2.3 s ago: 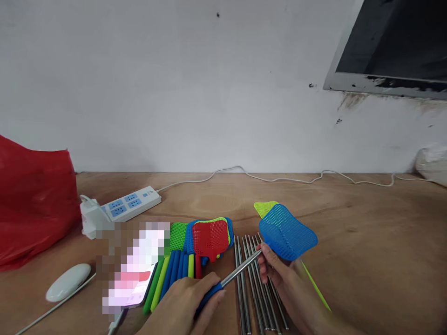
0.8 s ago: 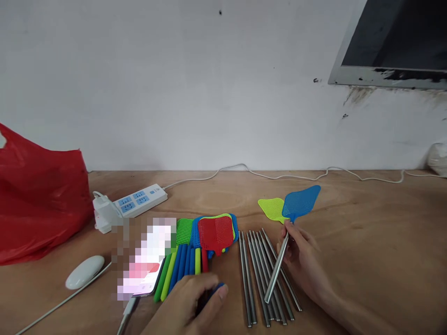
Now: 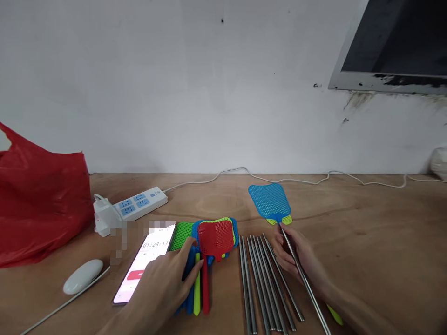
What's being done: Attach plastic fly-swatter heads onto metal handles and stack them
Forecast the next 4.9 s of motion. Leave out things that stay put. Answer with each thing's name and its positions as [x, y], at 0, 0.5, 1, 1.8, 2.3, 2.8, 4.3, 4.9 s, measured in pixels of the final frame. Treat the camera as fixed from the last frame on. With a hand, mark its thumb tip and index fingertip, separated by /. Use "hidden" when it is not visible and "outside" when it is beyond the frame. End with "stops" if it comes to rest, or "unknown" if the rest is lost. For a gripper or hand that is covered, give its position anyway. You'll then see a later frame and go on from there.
blue fly-swatter head: [270, 201] [238, 226] [219, 230] [231, 237] [224, 235] stops
metal rod: [305, 279] [307, 288] [265, 258] [295, 282] [299, 277] [287, 273] [245, 269] [283, 271]
left hand: [196, 255]/[193, 244] [206, 238]/[205, 222] [207, 223]/[204, 212] [214, 242]/[217, 226] [218, 260]/[224, 245] [215, 261]/[222, 242] [231, 296]/[220, 309] [226, 295]/[229, 307]
right hand: [277, 221]/[282, 242] [264, 247]/[279, 270] [258, 258]/[282, 283] [261, 239]/[247, 242] [268, 230]/[259, 245] [280, 226]/[273, 241] [267, 242]/[260, 244] [268, 237]/[267, 231]

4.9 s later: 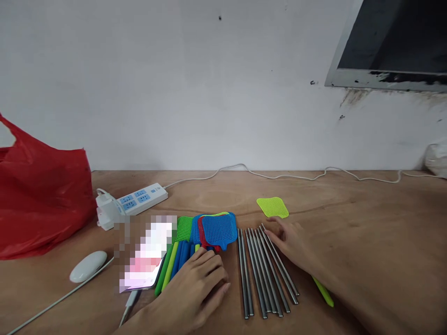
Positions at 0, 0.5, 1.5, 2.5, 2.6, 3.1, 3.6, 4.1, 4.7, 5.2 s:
lime green fly-swatter head: [273, 207] [273, 207] [259, 211] [277, 199] [278, 201] [290, 213] [291, 217] [284, 218] [289, 221] [298, 218]
lime green handle grip: [322, 289] [322, 289] [302, 291] [283, 287] [274, 284] [223, 284] [221, 285] [221, 282] hidden hidden
metal rod: hidden hidden [276, 242] [279, 233] [277, 232] [257, 245] [251, 255] [249, 252] [249, 263] [250, 259]
left hand: [224, 282]/[227, 293] [226, 290]/[229, 298] [228, 299]/[237, 296] [221, 282]/[224, 292] [221, 283]/[223, 294] [221, 270]/[216, 294] [229, 286]/[216, 301] [225, 283]/[218, 301] [240, 285]/[219, 308] [229, 285]/[210, 307]
right hand: [265, 230]/[264, 224] [287, 224]/[288, 225] [275, 237]/[270, 229] [275, 216]/[273, 222] [273, 217]/[273, 222] [268, 229]/[262, 233] [266, 239]/[262, 239] [263, 235]/[258, 239] [261, 245]/[257, 247] [273, 234]/[269, 238]

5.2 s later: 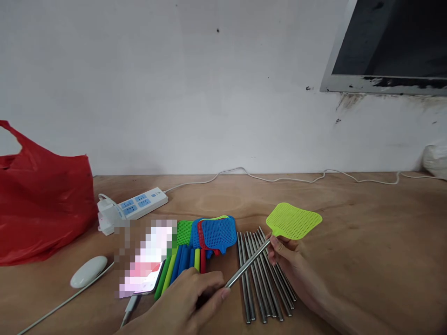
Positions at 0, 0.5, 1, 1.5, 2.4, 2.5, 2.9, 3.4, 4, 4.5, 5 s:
lime green fly-swatter head: [293, 221] [294, 220] [302, 220] [285, 226] [279, 190] [272, 192] [257, 195] [243, 201] [217, 239] [217, 241] [220, 235]
lime green handle grip: hidden hidden [215, 279] [225, 280] [198, 250] [200, 251] [188, 273] [186, 284] stops
metal rod: [248, 263] [250, 264] [256, 251] [253, 257] [269, 246] [273, 254] [284, 259] [285, 260] [265, 256] stops
left hand: [228, 290]/[209, 313] [232, 289]/[211, 312] [222, 280]/[215, 301] [231, 278]/[224, 299] [204, 245]/[197, 260] [201, 246]/[192, 262] [193, 254]/[182, 273] [198, 239]/[196, 245] [208, 249]/[207, 234] [210, 243]/[206, 230] [206, 241]/[206, 223]
right hand: [271, 237]/[268, 242] [272, 236]/[269, 242] [278, 227]/[277, 237] [257, 246]/[252, 255] [269, 217]/[269, 233] [266, 221]/[269, 238] [267, 220]/[264, 237] [265, 228]/[265, 246] [251, 255]/[265, 273] [252, 252]/[259, 263] [251, 253]/[259, 270]

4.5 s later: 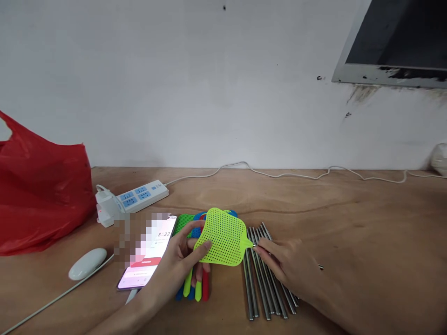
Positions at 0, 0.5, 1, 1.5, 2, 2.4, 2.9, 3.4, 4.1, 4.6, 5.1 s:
lime green fly-swatter head: [222, 237] [223, 231] [219, 229] [214, 219] [232, 247] [236, 242] [216, 226] [232, 223] stops
metal rod: [269, 251] [267, 250] [286, 258] [284, 232] [269, 265] [271, 268] [301, 250] [322, 233] [299, 247] [273, 234] [267, 234]
left hand: [214, 238]/[209, 224] [209, 236]/[209, 217] [208, 230]/[203, 217] [201, 224]/[198, 210] [215, 237]/[219, 226] [224, 265]/[236, 250] [211, 239]/[214, 232] [211, 243]/[216, 238] [216, 267]/[229, 247] [209, 271]/[221, 278] [217, 260]/[226, 244]
right hand: [257, 248]/[263, 259] [256, 249]/[264, 266] [257, 248]/[258, 254] [275, 226]/[270, 239] [271, 257]/[250, 250] [273, 256]/[249, 245] [286, 240]/[271, 243] [330, 220]/[305, 224] [275, 220]/[268, 220] [266, 233]/[257, 235] [261, 235]/[254, 234]

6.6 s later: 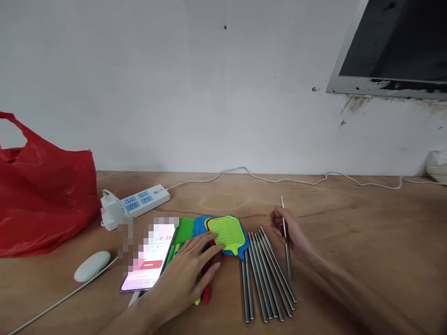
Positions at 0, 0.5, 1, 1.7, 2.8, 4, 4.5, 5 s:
metal rod: [286, 238] [286, 254] [283, 259] [280, 263] hidden hidden hidden hidden
metal rod: [244, 288] [244, 288] [244, 288] [244, 288] [231, 286] [248, 265] [273, 269] [271, 266]
left hand: [215, 263]/[228, 247] [214, 263]/[227, 244] [216, 264]/[220, 268] [222, 287]/[225, 290] [229, 319]/[228, 318] [228, 287]/[217, 298] [193, 241]/[186, 245] [199, 242]/[189, 250]
right hand: [273, 204]/[269, 227] [265, 223]/[265, 224] [269, 232]/[267, 229] [271, 225]/[283, 238] [261, 235]/[273, 250] [258, 246]/[252, 253] [272, 217]/[273, 235] [273, 218]/[274, 236]

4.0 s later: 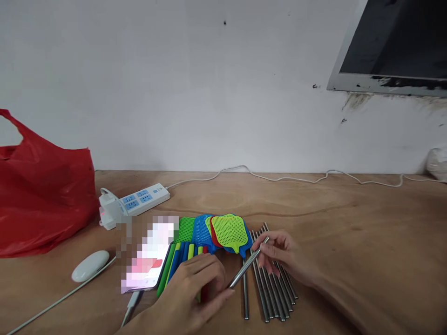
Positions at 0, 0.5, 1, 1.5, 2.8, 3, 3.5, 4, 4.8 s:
metal rod: [249, 263] [274, 267] [273, 264] [271, 266] [270, 261] [270, 260] [260, 240] [248, 241] [250, 239]
blue handle grip: hidden hidden [166, 311] [177, 315] [216, 307] [221, 306] [213, 277] [207, 265] [210, 264]
left hand: [229, 285]/[218, 297] [193, 239]/[186, 243] [199, 241]/[188, 249] [206, 250]/[195, 273] [228, 287]/[221, 320] [236, 308]/[236, 324] [222, 277]/[232, 265] [218, 262]/[223, 259] [218, 263]/[223, 259]
right hand: [260, 243]/[253, 251] [273, 214]/[275, 232] [275, 215]/[275, 233] [275, 213]/[275, 232] [277, 212]/[276, 229] [278, 212]/[277, 228] [279, 213]/[275, 224] [277, 218]/[268, 227] [277, 216]/[268, 225]

